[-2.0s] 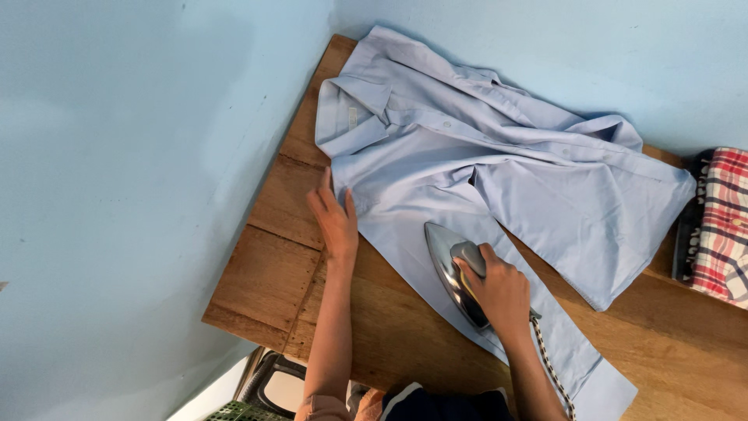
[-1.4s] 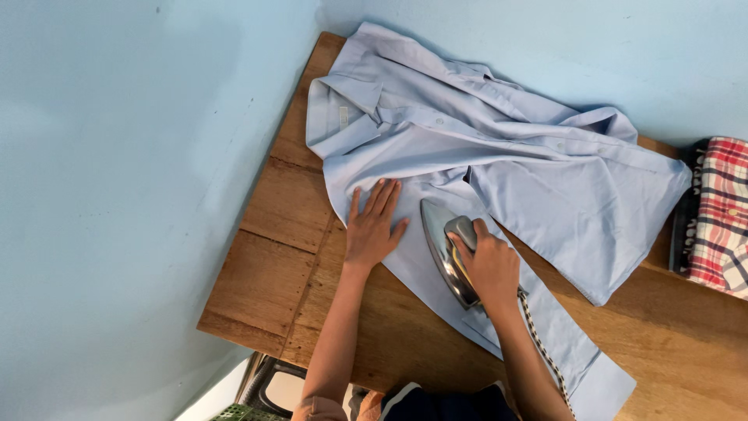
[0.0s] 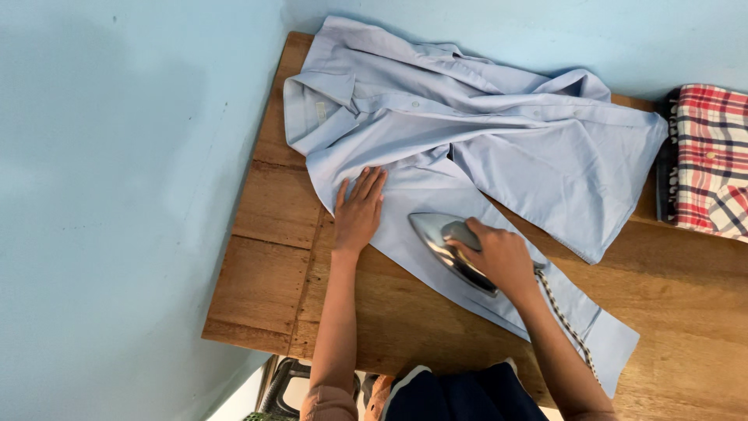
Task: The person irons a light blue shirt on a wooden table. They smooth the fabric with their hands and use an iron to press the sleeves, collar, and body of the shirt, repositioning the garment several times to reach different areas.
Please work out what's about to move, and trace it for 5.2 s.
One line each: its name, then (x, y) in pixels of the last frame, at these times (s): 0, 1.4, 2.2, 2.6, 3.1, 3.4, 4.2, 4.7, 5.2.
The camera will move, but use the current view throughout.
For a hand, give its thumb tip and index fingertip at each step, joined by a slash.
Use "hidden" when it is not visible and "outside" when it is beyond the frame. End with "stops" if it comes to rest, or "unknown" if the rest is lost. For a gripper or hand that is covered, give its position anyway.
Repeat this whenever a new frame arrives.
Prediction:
gray and chrome iron: (458, 249) (506, 302) (512, 258) (540, 277) (565, 295) (598, 318) (637, 325) outside (734, 326)
left hand: (382, 196)/(383, 172) (381, 196)/(385, 173) (419, 191)/(432, 170) (420, 190)/(433, 168) (420, 191)/(435, 169) (472, 236)/(486, 210) (518, 268)/(529, 240) (533, 271)/(550, 250) (482, 237)/(506, 217)
right hand: (449, 244)/(468, 228) (499, 302)/(511, 280) (509, 243)/(531, 229) (538, 263)/(556, 252) (567, 287)/(584, 273) (604, 321)/(623, 305) (638, 310)/(668, 322) outside (735, 377)/outside

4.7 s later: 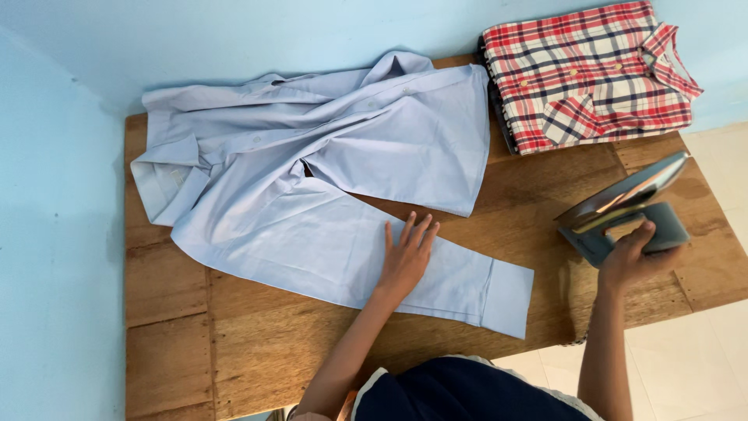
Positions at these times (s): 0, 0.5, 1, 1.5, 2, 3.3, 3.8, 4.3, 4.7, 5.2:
gray and chrome iron: (622, 215) (593, 229) stops
light blue shirt: (321, 154) (321, 154) (326, 179) (323, 134) (324, 151) (333, 176) (319, 151) (321, 140) (328, 152) (321, 163)
left hand: (429, 247)/(434, 224) (371, 236)/(381, 211) (240, 268)/(198, 222) (239, 175)/(208, 125) (228, 193)/(239, 179) (218, 245)/(187, 237) (210, 199)/(146, 181) (187, 163)/(161, 142) (193, 172)/(184, 152) (180, 232)/(180, 209)
right hand: (648, 227)/(656, 229) (614, 272)/(661, 278) (449, 277)/(465, 222) (402, 136)/(389, 81) (423, 153)/(403, 145) (381, 248)/(372, 224) (356, 127)/(359, 119) (316, 163)/(325, 158) (348, 196)/(351, 186) (422, 250)/(411, 236)

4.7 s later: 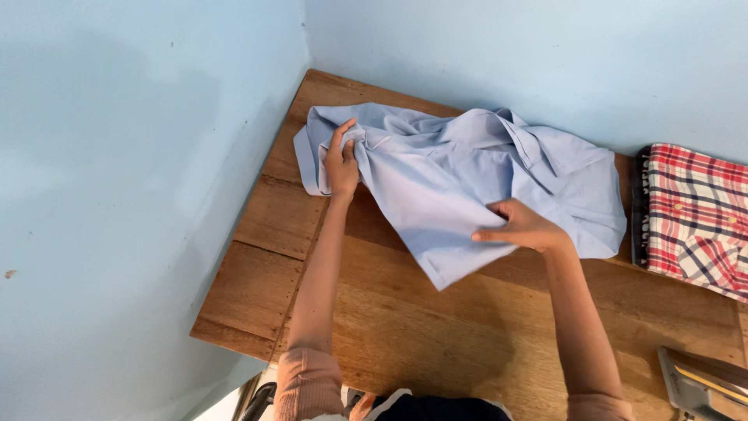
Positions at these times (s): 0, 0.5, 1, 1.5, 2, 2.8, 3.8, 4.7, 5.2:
light blue shirt: (464, 178) (457, 185) (453, 187) (441, 208) (425, 264) (425, 290) (428, 254) (423, 257) (434, 270)
left hand: (350, 142)/(353, 122) (318, 187)/(328, 168) (338, 243)/(349, 216) (318, 258)/(316, 231) (257, 289)/(256, 265) (366, 278)/(374, 255) (389, 201)/(384, 170) (327, 221)/(328, 206) (349, 273)/(344, 271)
right hand: (475, 228)/(476, 219) (519, 312)/(507, 292) (521, 250)/(522, 237) (514, 262)/(514, 249) (546, 384)/(539, 378) (511, 319)/(511, 296) (484, 226)/(504, 198) (446, 296)/(449, 266) (483, 319)/(487, 316)

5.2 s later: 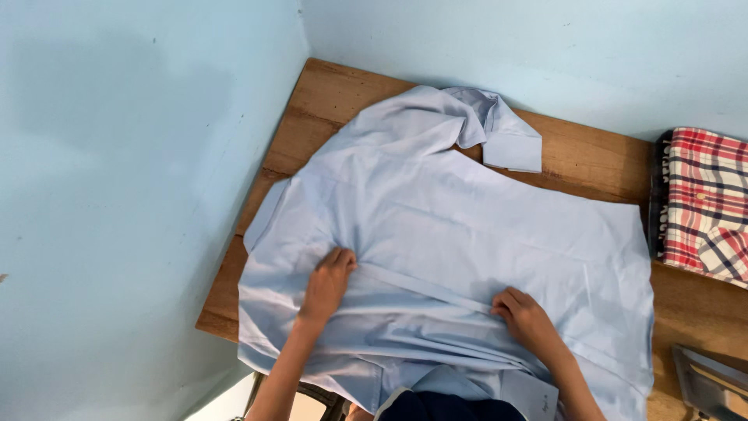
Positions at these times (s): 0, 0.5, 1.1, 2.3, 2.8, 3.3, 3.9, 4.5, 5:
gray and chrome iron: (715, 384) (715, 384) (715, 384) (715, 384) outside outside (417, 204) (384, 202) (387, 212)
left hand: (356, 264)/(351, 262) (285, 214)/(272, 211) (324, 211)/(312, 191) (483, 281)/(490, 248) (542, 308)/(559, 281) (504, 276)/(516, 251) (312, 181)/(301, 167) (331, 165)/(321, 166) (329, 164)/(320, 169)
right hand: (494, 310)/(499, 307) (411, 271)/(408, 241) (355, 220)/(358, 186) (573, 306)/(595, 279) outside outside (409, 188)/(429, 164) (375, 188)/(395, 171) (377, 209)/(391, 189)

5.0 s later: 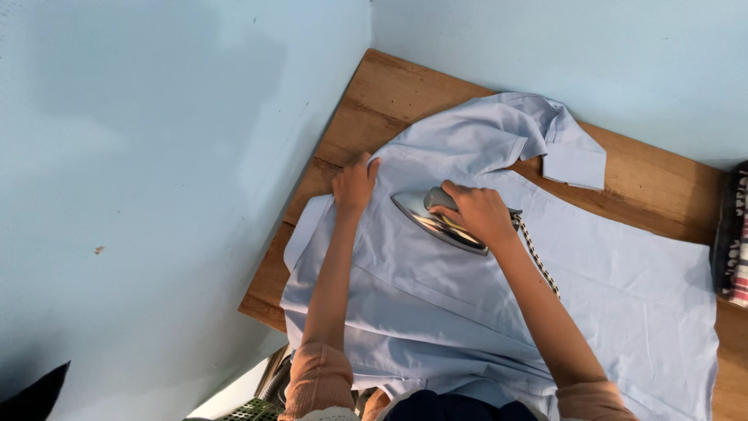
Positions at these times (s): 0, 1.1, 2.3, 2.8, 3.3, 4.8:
gray and chrome iron: (444, 219) (453, 254) (515, 225) (529, 228) (513, 249) (557, 269)
left hand: (378, 159)/(367, 164) (377, 157)/(366, 157) (393, 163)/(392, 148) (463, 188)/(469, 164) (459, 186)/(467, 162) (475, 201)/(488, 186)
right hand: (430, 214)/(447, 194) (440, 257)/(452, 233) (515, 207)/(545, 194) (534, 210)/(565, 195) (522, 245)/(542, 229) (572, 256)/(599, 251)

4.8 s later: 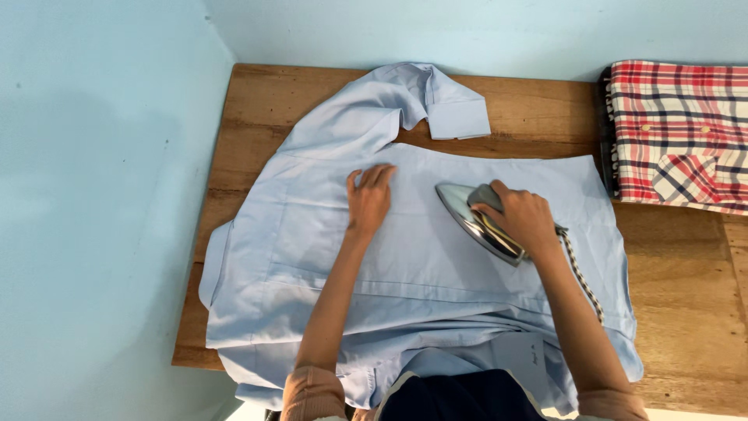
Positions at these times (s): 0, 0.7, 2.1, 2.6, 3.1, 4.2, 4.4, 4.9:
gray and chrome iron: (483, 220) (535, 208) (575, 236) (517, 241) (594, 246) (738, 317) (723, 316) (723, 316)
left hand: (382, 184)/(389, 166) (416, 187)/(421, 166) (460, 197)/(464, 173) (439, 198)/(444, 173) (439, 198)/(445, 174) (550, 275)/(569, 260) (482, 251)/(494, 231) (346, 205)/(347, 186)
right hand: (472, 207)/(495, 194) (530, 187)/(558, 175) (571, 213)/(600, 204) (515, 223)/(542, 216) (598, 217)/(633, 218) outside outside (502, 189)/(508, 172)

